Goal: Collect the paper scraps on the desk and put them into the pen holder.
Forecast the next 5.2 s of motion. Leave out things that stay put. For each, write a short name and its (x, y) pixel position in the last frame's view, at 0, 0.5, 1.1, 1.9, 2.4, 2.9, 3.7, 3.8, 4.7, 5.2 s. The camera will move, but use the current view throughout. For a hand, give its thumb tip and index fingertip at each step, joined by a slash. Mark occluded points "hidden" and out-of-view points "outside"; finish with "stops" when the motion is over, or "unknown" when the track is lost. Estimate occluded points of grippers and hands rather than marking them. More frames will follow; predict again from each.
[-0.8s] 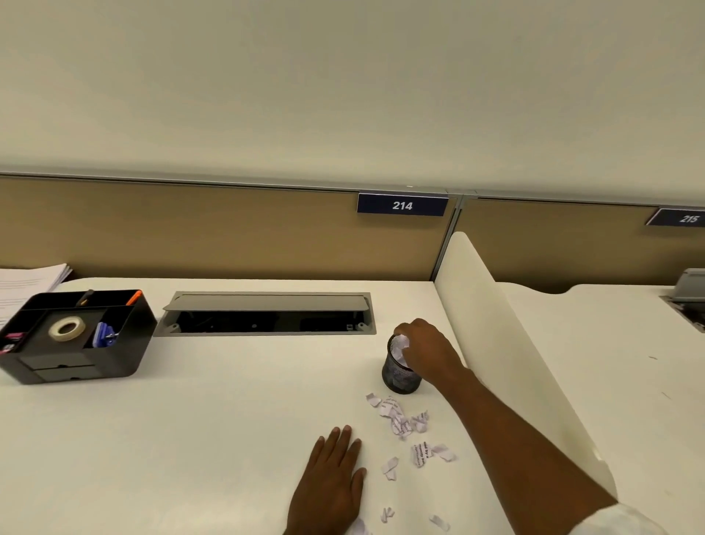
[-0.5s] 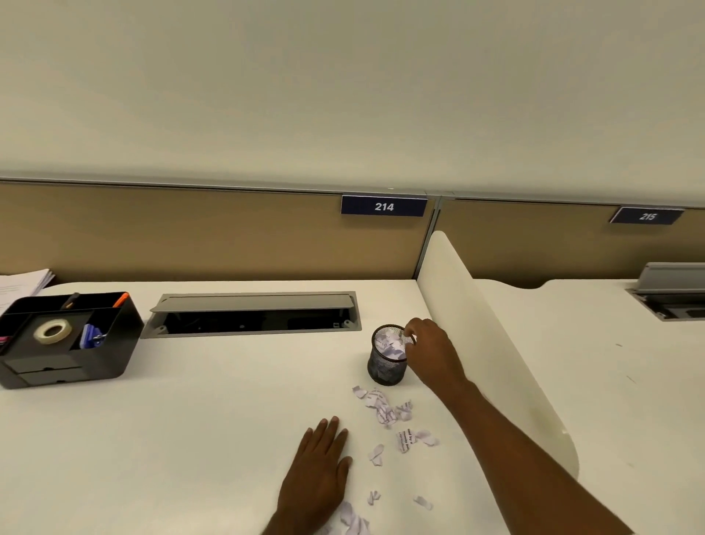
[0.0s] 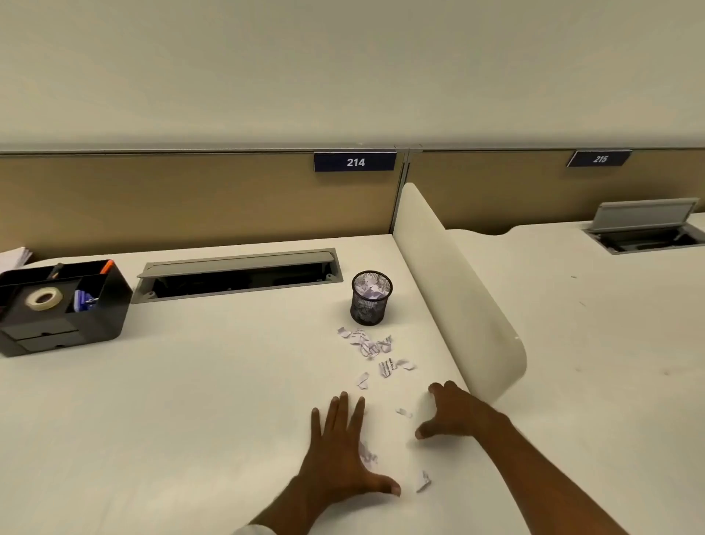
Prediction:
bunch of white paper scraps: (367, 343) (367, 343) (367, 343) (361, 343) (362, 363) (364, 366) (359, 326) (359, 294) (374, 285) (371, 286)
bunch of white paper scraps: (392, 366) (392, 366) (392, 366) (380, 357) (377, 364) (378, 366) (376, 364) (376, 365) (376, 370) (380, 363)
bunch of white paper scraps: (367, 453) (365, 446) (351, 441) (359, 371) (361, 373) (355, 380) (344, 391) stops
left hand: (398, 490)/(356, 391) (372, 443)/(357, 403) (370, 471)/(339, 442) (370, 377)/(343, 365) (376, 382)/(362, 333) (369, 370)/(364, 337) (360, 320)/(366, 321) (359, 291)/(365, 292) (370, 259)/(371, 251) (327, 363)/(324, 378)
right hand: (414, 436)/(432, 389) (400, 468)/(408, 448) (391, 404)/(398, 384) (382, 359)/(384, 348) (375, 371)/(376, 339) (375, 378)/(380, 351) (381, 359)/(375, 360) (380, 358)/(374, 359) (377, 361)/(375, 359) (387, 358)/(378, 360)

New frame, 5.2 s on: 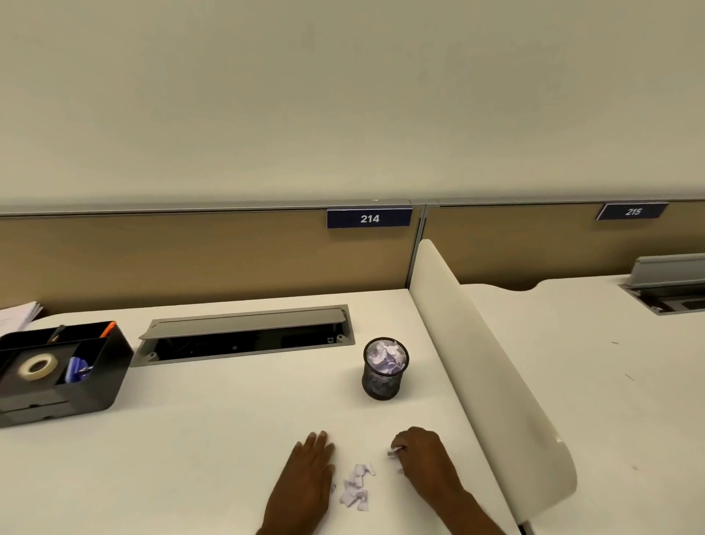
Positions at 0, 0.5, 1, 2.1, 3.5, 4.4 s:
bunch of white paper scraps: (394, 451) (397, 351) (379, 354) (386, 355) hidden hidden
bunch of white paper scraps: (354, 492) (354, 492) (354, 492) hidden (388, 353) hidden
bunch of white paper scraps: (363, 472) (363, 472) (363, 472) hidden hidden (379, 354)
left hand: (333, 457)/(329, 468) (332, 449)/(327, 461) (330, 460)/(332, 470) (331, 474)/(337, 462) (372, 340)/(387, 325) (382, 501)/(385, 489)
right hand: (403, 446)/(392, 447) (403, 353)/(394, 353) (394, 353)/(384, 351) (356, 475)/(349, 475) (388, 452)/(378, 449) (385, 346)/(377, 345)

